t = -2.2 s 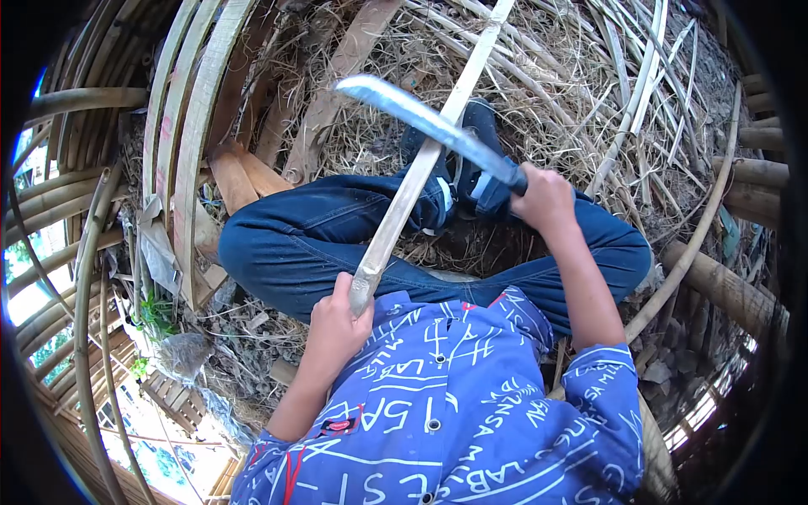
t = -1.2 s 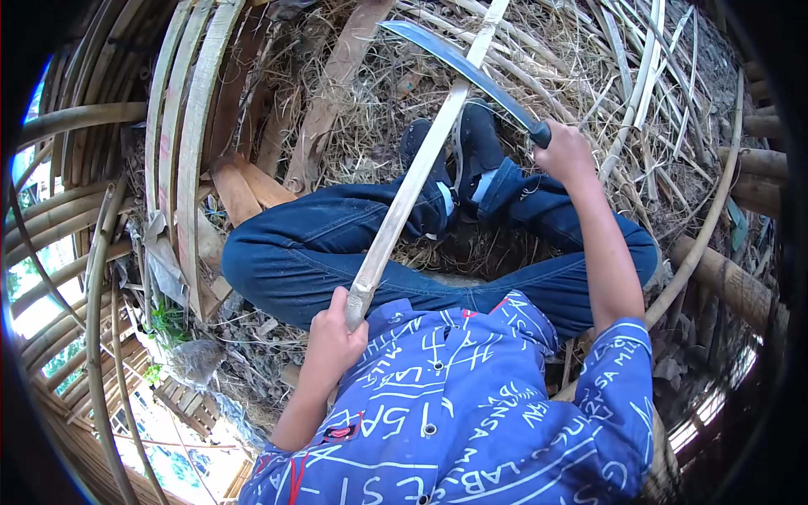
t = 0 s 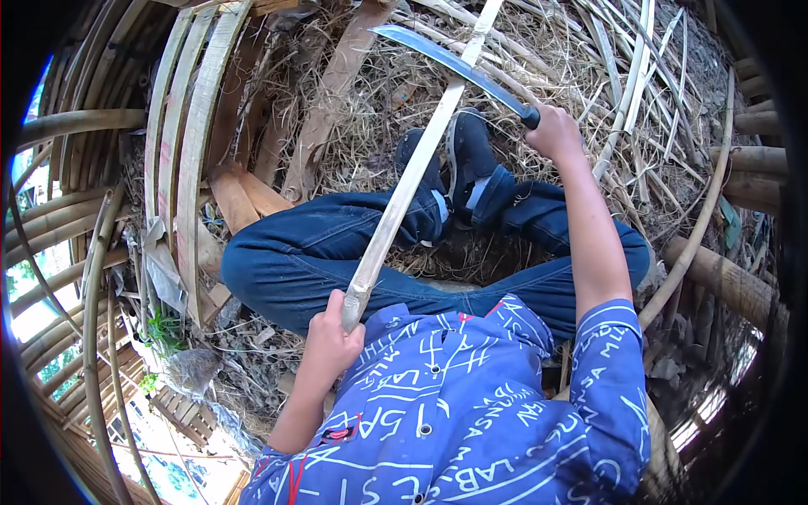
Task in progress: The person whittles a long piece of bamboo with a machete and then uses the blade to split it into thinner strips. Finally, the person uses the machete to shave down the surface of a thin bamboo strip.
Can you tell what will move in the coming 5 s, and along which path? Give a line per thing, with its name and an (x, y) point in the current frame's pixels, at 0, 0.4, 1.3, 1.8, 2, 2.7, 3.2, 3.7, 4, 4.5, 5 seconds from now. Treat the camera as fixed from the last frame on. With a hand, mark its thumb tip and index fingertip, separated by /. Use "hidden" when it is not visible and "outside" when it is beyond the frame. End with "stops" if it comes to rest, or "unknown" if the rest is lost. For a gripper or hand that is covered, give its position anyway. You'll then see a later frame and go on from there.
machete with dark handle: (473, 76) (474, 68) (479, 55) (473, 53) (478, 50) (482, 53) (492, 43) (490, 56) (483, 58) (503, 46) (484, 61)
left hand: (357, 320)/(346, 305) (356, 321)/(345, 305) (354, 324)/(342, 309) (349, 329)/(337, 313) (345, 334)/(334, 319) stops
right hand: (532, 124)/(533, 115) (532, 119)/(534, 109) (534, 100)/(536, 92) (534, 96)/(535, 87) (535, 92)/(537, 84) (548, 86)/(548, 79) (546, 88)/(551, 79) (543, 108)/(543, 100) (539, 106)/(541, 100) (541, 99)/(543, 94) (543, 106)/(542, 99)

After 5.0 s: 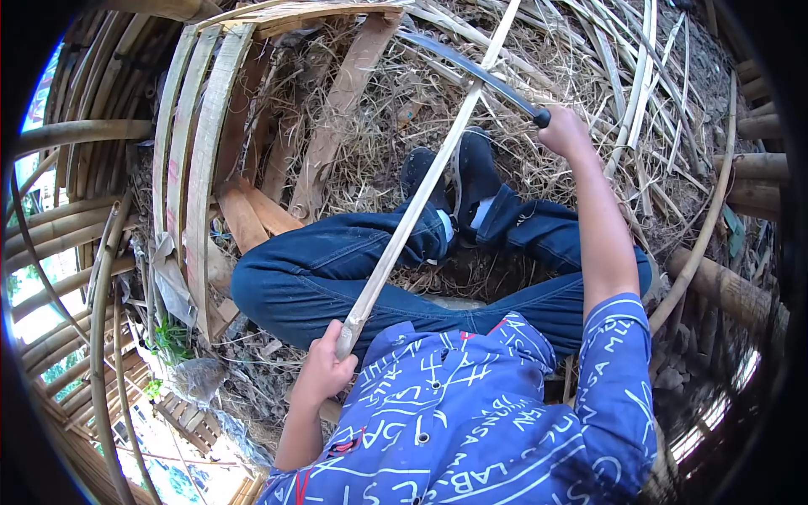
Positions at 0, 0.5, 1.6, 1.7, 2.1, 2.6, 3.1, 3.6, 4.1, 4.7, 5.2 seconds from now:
machete with dark handle: (489, 80) (513, 63) (508, 98) (502, 90) (500, 95) (506, 95) (506, 93) (533, 88) (501, 113) (494, 123) (511, 132)
long flat bamboo strip: (436, 169) (434, 170) (451, 180) (450, 175) (446, 179) (447, 181) (445, 181) (448, 178) (440, 176) (441, 174) (445, 179)
left hand: (347, 353)/(343, 337) (348, 350)/(341, 335) (374, 338)/(355, 334) stops
right hand: (547, 125)/(546, 117) (532, 116)/(538, 114) (557, 135)/(560, 126) (552, 133)/(558, 125) (554, 128)/(555, 122) (564, 124)/(567, 118) (559, 120)/(561, 113) (556, 143)/(561, 143) (518, 166)/(519, 163) (499, 166)/(499, 165) (501, 163)/(510, 170)

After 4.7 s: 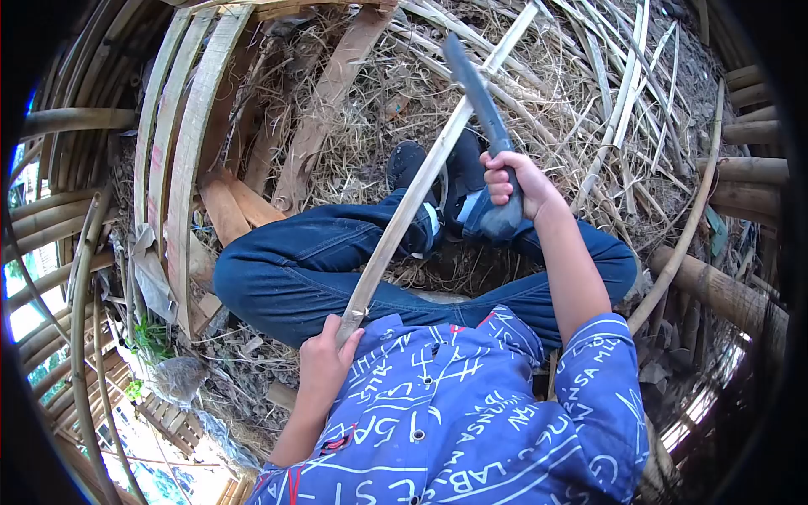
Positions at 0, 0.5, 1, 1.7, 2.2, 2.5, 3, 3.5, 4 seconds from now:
machete with dark handle: (487, 116) (504, 125) (528, 130) (519, 152) (466, 171) (479, 246) (344, 238) (407, 190) (452, 146)
long flat bamboo strip: (432, 165) (436, 171) (437, 172) (437, 171) (432, 173) (417, 171) (438, 176) (444, 181) (427, 188)
left hand: (361, 329)/(343, 328) (358, 329)/(345, 330) (354, 336)/(346, 331) (351, 336)/(345, 322) (350, 333)/(342, 323) (345, 316)/(330, 307) (370, 311)/(362, 303) (377, 317)/(370, 310) (357, 332)/(346, 322)
right hand: (490, 159)/(490, 158) (493, 155)/(501, 162) (515, 159)/(521, 168) (509, 196)/(510, 198) (475, 231)/(476, 230) (464, 269)/(479, 268) (414, 296)/(424, 277) (467, 248)/(482, 233) (505, 195)/(516, 185)

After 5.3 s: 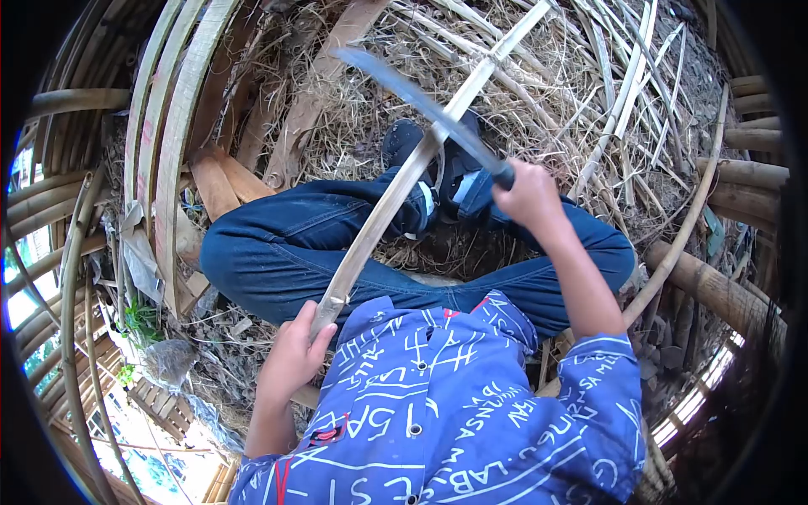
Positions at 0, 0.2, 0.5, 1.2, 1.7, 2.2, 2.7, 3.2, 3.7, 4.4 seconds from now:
machete with dark handle: (448, 125) (409, 150) (441, 131) (483, 86) (454, 106) (469, 91) (477, 79) (436, 119) (450, 105) (451, 112)
left hand: (333, 323)/(320, 319) (333, 321)/(322, 315) (338, 332)/(324, 329) (318, 346)/(306, 339) (313, 334)/(314, 331) (315, 333)/(317, 327) (319, 332)/(319, 326) (318, 332)/(313, 330) (322, 325)/(319, 316) (327, 304)/(326, 292)
right hand: (496, 180)/(502, 171) (470, 197)/(478, 186) (493, 176)/(503, 170) (532, 133)/(541, 125) (505, 150)/(514, 144) (515, 137)/(524, 131) (519, 124)/(526, 115) (496, 153)/(499, 143) (495, 161)/(502, 151) (500, 166)/(506, 158)

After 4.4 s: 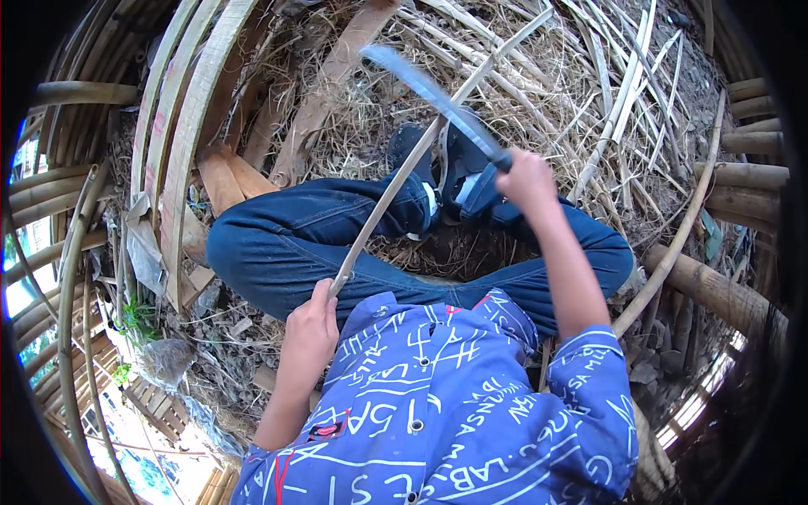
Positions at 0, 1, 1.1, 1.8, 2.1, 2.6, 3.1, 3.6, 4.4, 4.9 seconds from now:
machete with dark handle: (454, 115) (473, 82) (465, 87) (460, 94) (489, 68) (488, 70) (340, 221) (337, 227) (429, 141) (333, 223)
right hand: (501, 167)/(507, 160) (520, 136)/(525, 126) (517, 138)/(521, 130) (515, 139)/(517, 129) (530, 115)/(538, 108) (529, 122)/(534, 116) (414, 251)/(418, 238) (409, 246)/(415, 230) (484, 186)/(494, 178) (402, 247)/(410, 233)

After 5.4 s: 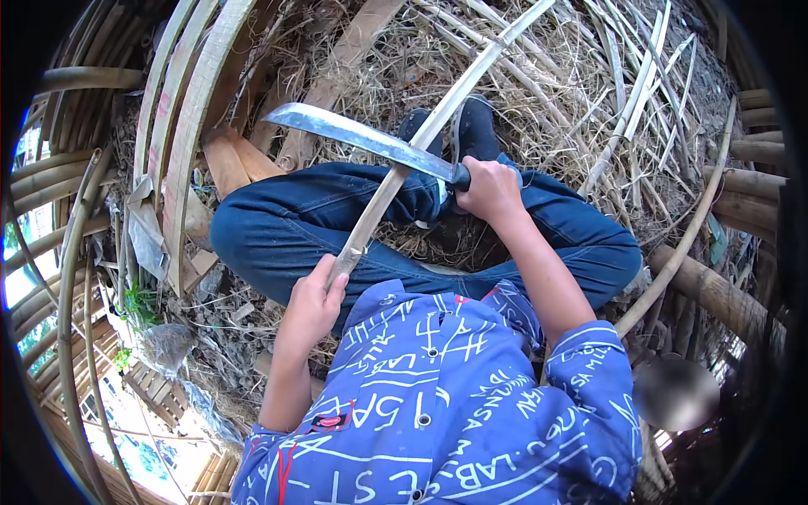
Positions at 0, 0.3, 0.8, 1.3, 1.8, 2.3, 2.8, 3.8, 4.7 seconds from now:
machete with dark handle: (394, 150) (392, 151) (461, 107) (409, 123) (427, 118) (460, 85) (453, 89) (520, 71) (517, 69)
long flat bamboo strip: (425, 135) (424, 136) (430, 134) (423, 140) (422, 142) (429, 131) (434, 128) (454, 132) (454, 134)
right hand: (461, 182)/(470, 171) (461, 181)/(470, 169) (515, 153)/(522, 146) (471, 166)/(477, 156) (490, 153)/(495, 146) (500, 132)/(509, 124) (509, 131)/(513, 118) (556, 119)/(564, 114) (563, 124)/(563, 118)

